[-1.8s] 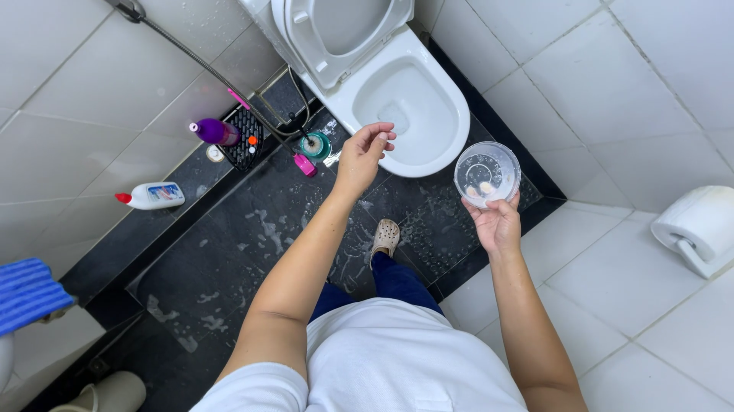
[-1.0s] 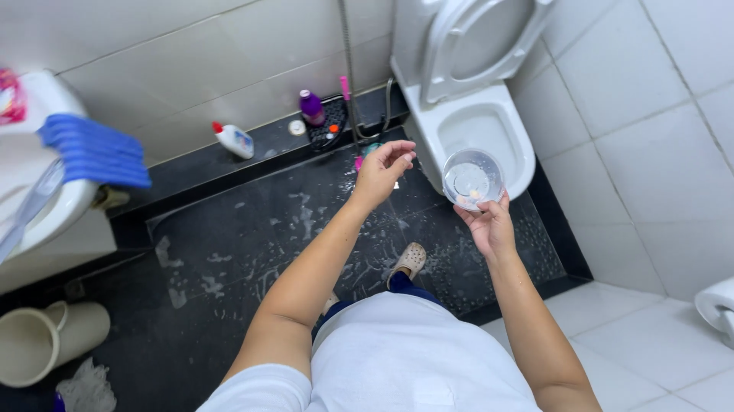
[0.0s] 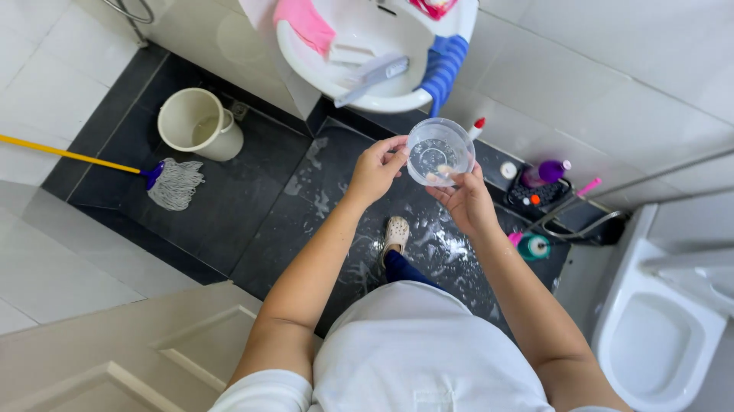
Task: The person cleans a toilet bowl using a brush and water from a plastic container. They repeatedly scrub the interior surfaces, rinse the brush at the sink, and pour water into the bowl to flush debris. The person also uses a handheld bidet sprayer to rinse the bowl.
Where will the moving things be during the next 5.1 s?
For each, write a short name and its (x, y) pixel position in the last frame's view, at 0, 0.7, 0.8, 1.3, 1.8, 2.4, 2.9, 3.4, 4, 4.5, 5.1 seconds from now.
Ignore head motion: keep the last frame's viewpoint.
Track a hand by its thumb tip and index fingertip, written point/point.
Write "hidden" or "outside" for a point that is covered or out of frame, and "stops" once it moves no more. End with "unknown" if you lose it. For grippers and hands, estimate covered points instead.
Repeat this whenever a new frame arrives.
clear round plastic container: (439, 152) (460, 45) (459, 35) (443, 4) outside outside stops
gray long-handled brush: (374, 78) (374, 78) (374, 78) (374, 78) (374, 78) (386, 80) (384, 54) (362, 11) (368, 39) stops
left hand: (407, 151)/(409, 138) (432, 58)/(433, 41) (432, 52)/(435, 36) (423, 21)/(426, 8) (420, 20)/(420, 3) (384, 109)/(375, 108) (370, 92)/(381, 83) (343, 22)/(350, 16) (373, 36)/(380, 29) (400, 40)/(404, 42) (395, 27)/(403, 33)
right hand: (456, 175)/(461, 150) (473, 72)/(484, 62) (474, 63)/(485, 55) (461, 29)/(464, 26) (459, 25)/(472, 22) (398, 96)/(402, 95) (394, 87)/(403, 84) (369, 77)/(369, 55) outside outside outside

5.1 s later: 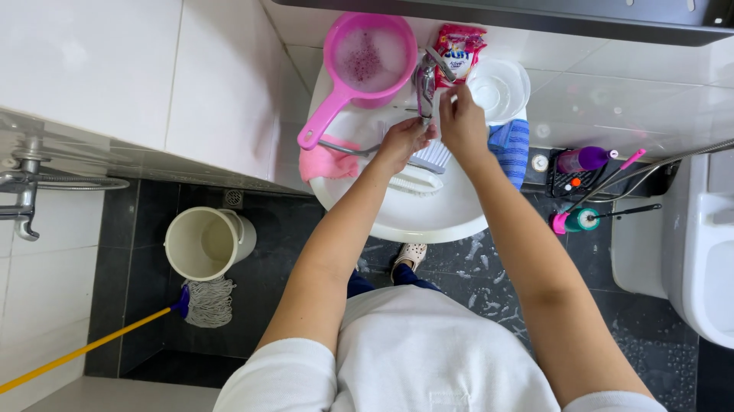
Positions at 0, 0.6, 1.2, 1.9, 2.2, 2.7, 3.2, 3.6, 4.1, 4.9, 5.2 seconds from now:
gray long-handled brush: (407, 159) (395, 144) (407, 134) (408, 147) (407, 150) (354, 87) (337, 77) (341, 74) (351, 88) stops
pink plastic water dipper: (368, 61) (368, 61) (368, 61) (368, 61) (368, 61) (378, 48) (391, 148) (444, 172) (464, 179) (420, 169) (411, 163)
small white scrub brush: (415, 181) (415, 181) (415, 181) (415, 181) (415, 181) (415, 181) (415, 181) (415, 181) (410, 174) (402, 163) (400, 156)
left hand: (424, 121)/(432, 122) (377, 147)/(384, 137) (390, 140)/(395, 137) (384, 153)/(386, 140) (376, 174)/(374, 156) (325, 109)/(329, 86) (307, 105)/(310, 83) (314, 106)/(316, 83) (396, 180)/(393, 174) (394, 163)/(396, 150) (420, 153)/(416, 151)
right hand: (444, 95)/(450, 95) (424, 135)/(426, 131) (423, 150)/(433, 131) (459, 133)/(458, 129) (490, 82)/(478, 84) (405, 71)/(393, 86) (430, 161)/(426, 161) (469, 194)/(463, 187) (482, 200)/(476, 194) (426, 186)/(432, 175) (438, 176)/(449, 167)

